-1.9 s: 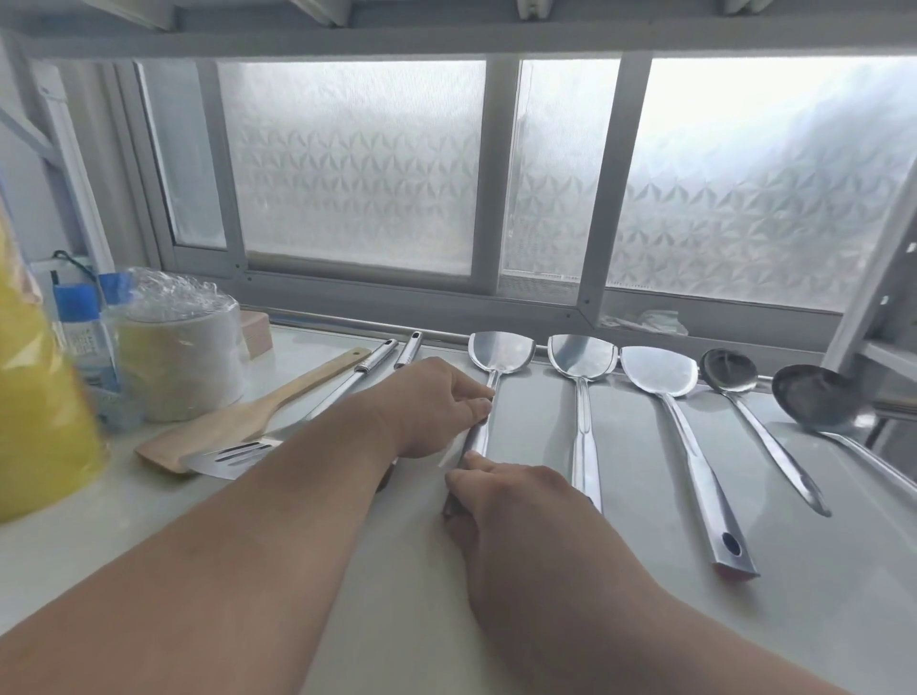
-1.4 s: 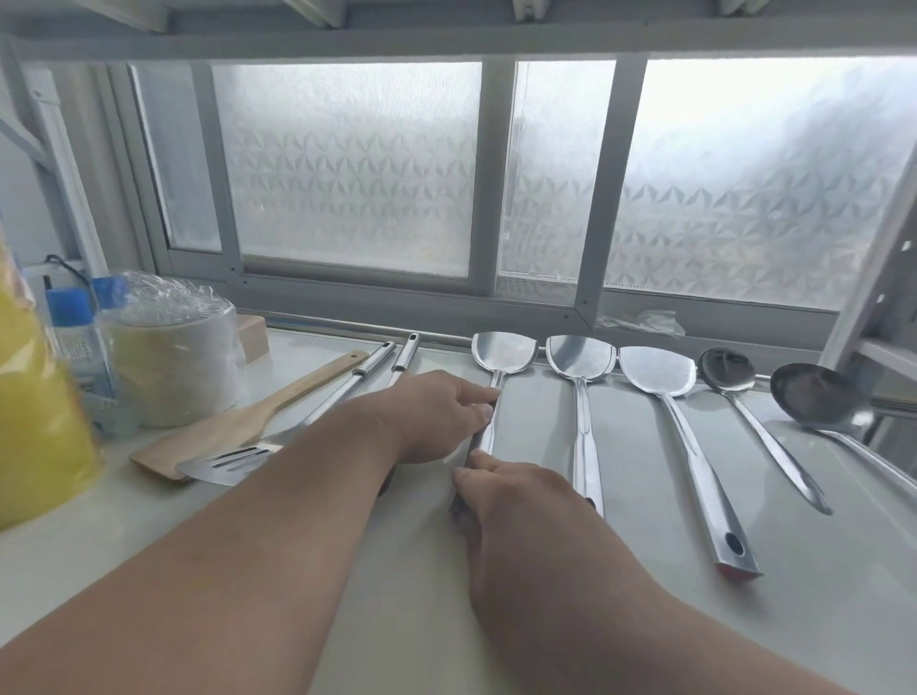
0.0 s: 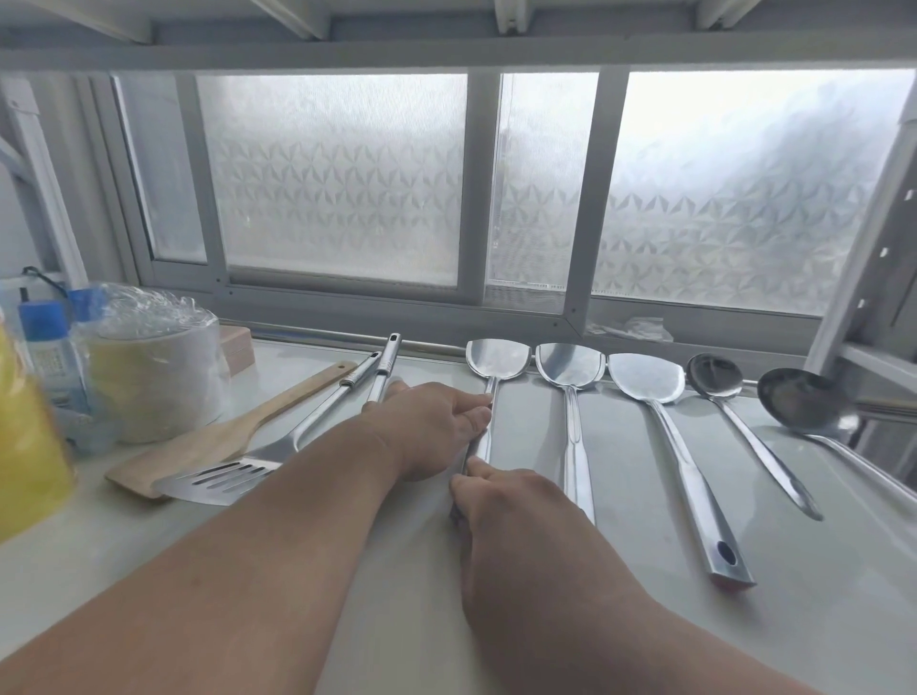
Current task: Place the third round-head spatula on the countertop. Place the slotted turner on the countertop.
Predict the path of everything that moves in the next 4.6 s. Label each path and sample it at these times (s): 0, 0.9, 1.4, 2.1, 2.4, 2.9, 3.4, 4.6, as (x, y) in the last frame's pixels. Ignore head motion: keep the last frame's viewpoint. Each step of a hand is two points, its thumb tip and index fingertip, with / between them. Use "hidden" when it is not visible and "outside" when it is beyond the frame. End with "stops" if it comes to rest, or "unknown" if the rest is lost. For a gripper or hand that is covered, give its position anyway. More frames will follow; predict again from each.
steel slotted turner: (377, 387) (377, 387) (377, 387) (377, 387) (377, 387) (303, 442) (332, 357) (400, 304)

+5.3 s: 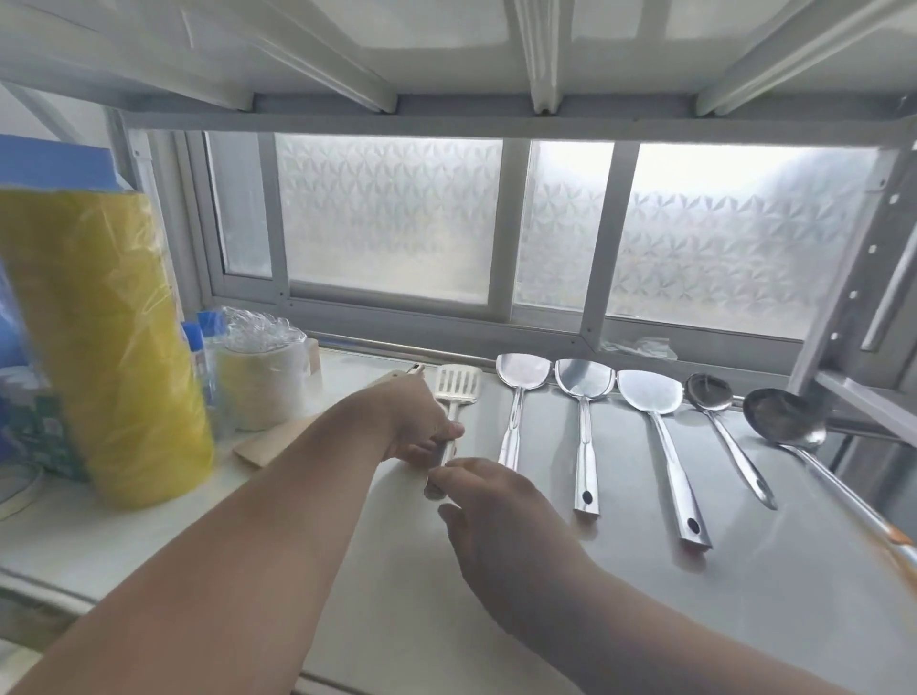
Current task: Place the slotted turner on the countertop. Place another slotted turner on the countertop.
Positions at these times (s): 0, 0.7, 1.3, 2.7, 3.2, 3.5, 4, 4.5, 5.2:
steel slotted turner: (453, 413) (441, 399) (450, 399) stops
wide steel slotted turner: (410, 371) (410, 371) (410, 371) (410, 371) (410, 371) (410, 371) (357, 429) (361, 370) (375, 320)
left hand: (468, 437)/(438, 446) (441, 420)/(445, 427) (432, 419)/(438, 431) (438, 413)/(442, 422) (437, 402)/(442, 410) (423, 377)/(427, 385) (347, 485)/(296, 493) (310, 348)/(324, 364) (246, 277)/(319, 308)
right hand: (449, 503)/(424, 489) (435, 479)/(420, 488) (426, 474)/(413, 477) (428, 462)/(418, 471) (428, 468)/(417, 472) (424, 463)/(423, 476) (427, 461)/(429, 476) (462, 424)/(468, 369) (486, 403)/(495, 417)

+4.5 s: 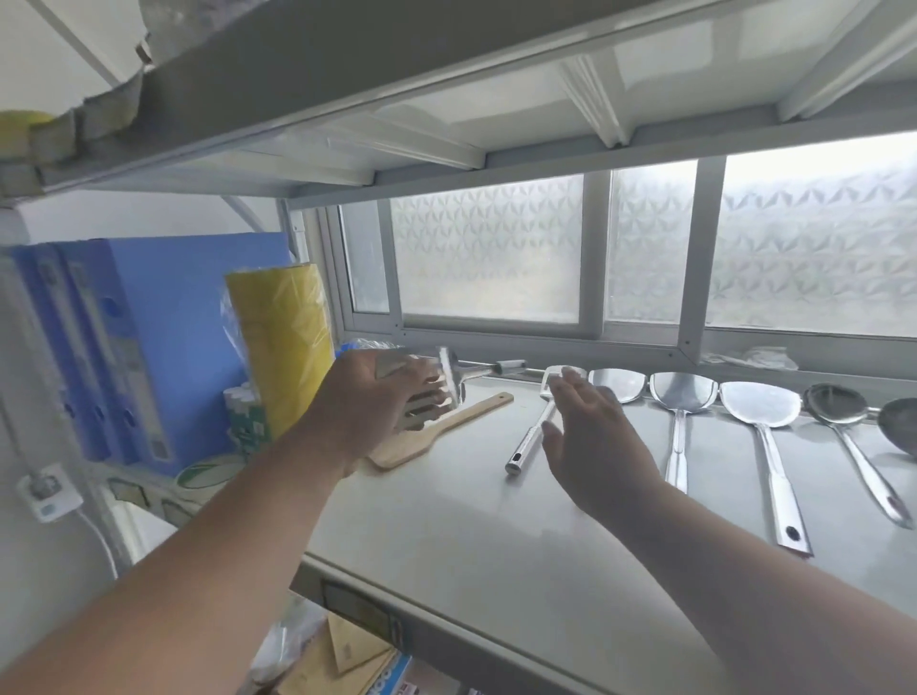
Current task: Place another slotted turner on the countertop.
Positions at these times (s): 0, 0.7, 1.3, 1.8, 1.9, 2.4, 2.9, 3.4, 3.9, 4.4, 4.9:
wide steel slotted turner: (461, 378) (473, 343) (472, 399) (457, 426) (457, 427) (474, 415) (459, 418) (467, 411) (474, 409) (481, 407) (484, 407)
left hand: (425, 366)/(435, 378) (380, 317)/(429, 336) (407, 462)/(419, 472) (452, 422)/(447, 440) (469, 431)/(464, 433) (470, 418)/(473, 418) (479, 425)/(476, 416) (470, 418)/(475, 424) (477, 418)/(478, 423) (485, 414)/(483, 419) (487, 415)/(484, 419)
right hand: (549, 430)/(553, 382) (570, 411)/(579, 423) (509, 438)/(497, 452) (481, 447)/(473, 462) (470, 448)/(470, 458) (440, 505)/(439, 482) (423, 515)/(431, 472) (413, 505)/(432, 460) (417, 503)/(440, 450) (417, 502)/(445, 443) (417, 499)/(447, 438)

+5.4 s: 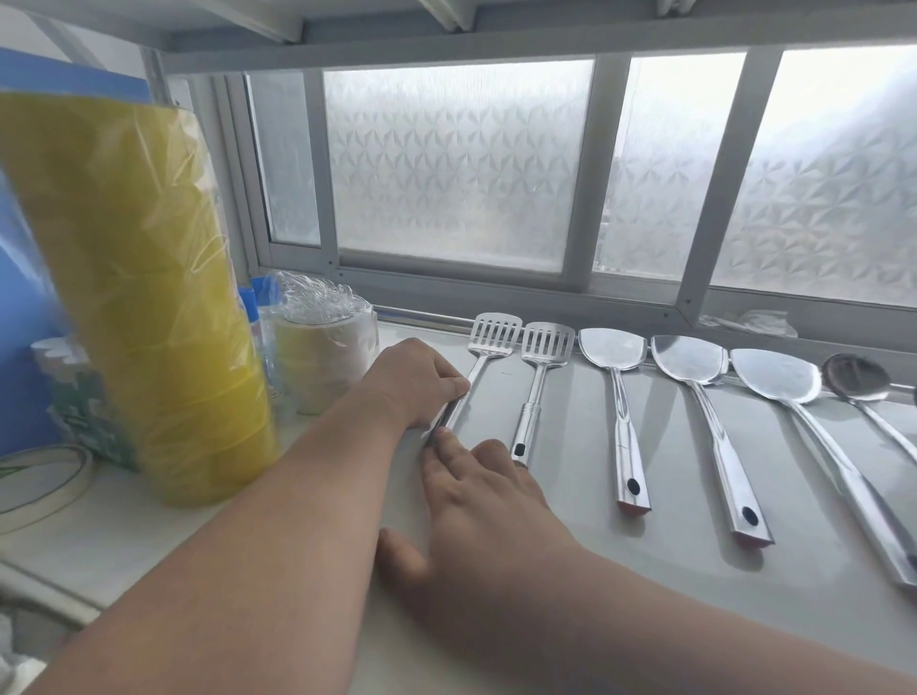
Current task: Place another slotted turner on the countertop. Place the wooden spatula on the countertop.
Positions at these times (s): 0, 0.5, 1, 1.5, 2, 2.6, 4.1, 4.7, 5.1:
wooden spatula: hidden hidden (353, 432) (347, 402) (428, 371) (387, 378) (349, 466) (356, 465) (373, 430)
left hand: (464, 382)/(463, 387) (434, 370)/(431, 385) (340, 477)/(318, 461) (279, 455)/(303, 442) (382, 331)/(350, 301) (361, 318)/(205, 255) (360, 429)/(365, 421) (362, 441)/(375, 428) (376, 421)/(383, 411)
right hand: (383, 527)/(427, 424) (399, 518)/(432, 419) (418, 529)/(431, 437) (481, 472)/(482, 393) (557, 401)/(573, 402) (483, 468)/(503, 485) outside/(247, 589) outside/(263, 561) (305, 636)/(325, 519)

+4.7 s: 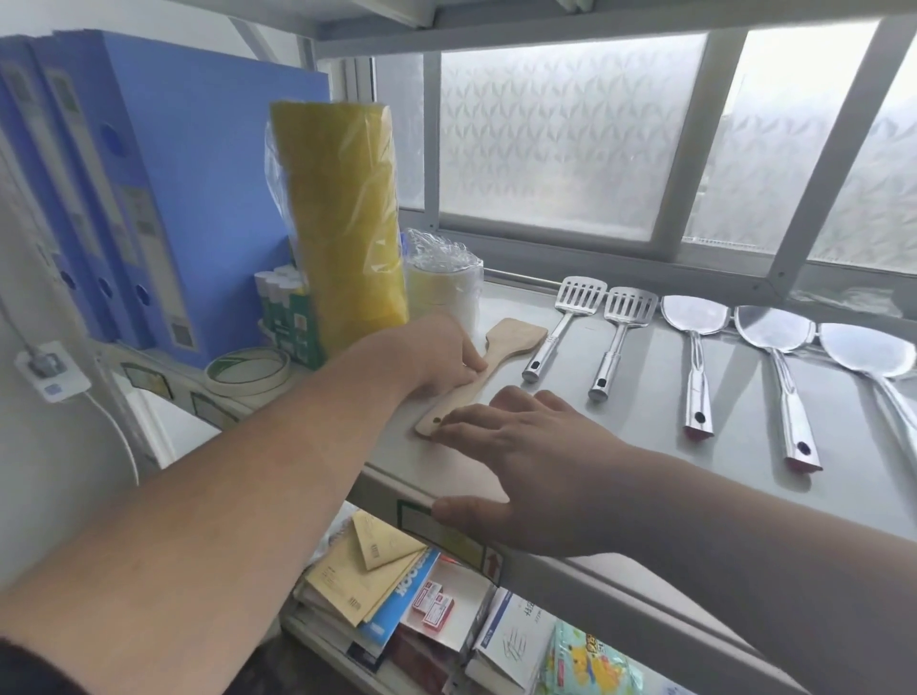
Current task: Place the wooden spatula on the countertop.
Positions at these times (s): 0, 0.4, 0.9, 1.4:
wooden spatula: (480, 374) (488, 354) (501, 339) (510, 335)
left hand: (477, 364)/(483, 358) (483, 353)/(486, 348) (495, 337)/(496, 333) (497, 332)/(503, 329)
right hand: (434, 500)/(426, 421) (460, 462)/(459, 407) (472, 423)/(472, 371) (472, 422)/(481, 364)

